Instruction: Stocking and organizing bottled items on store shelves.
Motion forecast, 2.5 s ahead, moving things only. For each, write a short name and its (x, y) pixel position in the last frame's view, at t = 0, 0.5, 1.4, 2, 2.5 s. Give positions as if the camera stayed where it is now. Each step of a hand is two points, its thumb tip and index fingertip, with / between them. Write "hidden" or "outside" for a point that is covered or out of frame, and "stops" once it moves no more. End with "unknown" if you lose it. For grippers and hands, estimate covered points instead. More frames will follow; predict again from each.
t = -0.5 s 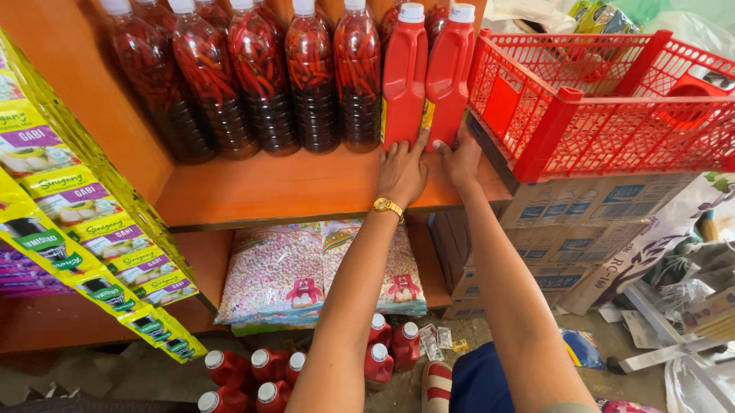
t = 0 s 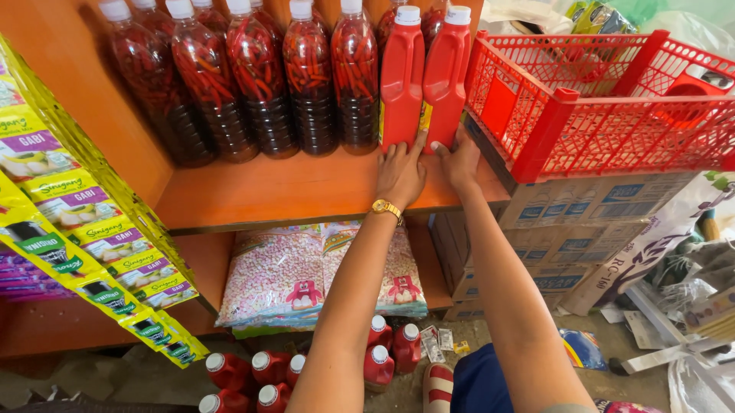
left hand: (421, 167)/(423, 127) (420, 167)/(421, 128) (420, 160)/(421, 132) (357, 281)/(356, 260) (337, 329)/(337, 317)
right hand: (432, 144)/(449, 120) (431, 145)/(448, 120) (438, 149)/(461, 124) (366, 283)/(363, 257) (346, 334)/(339, 315)

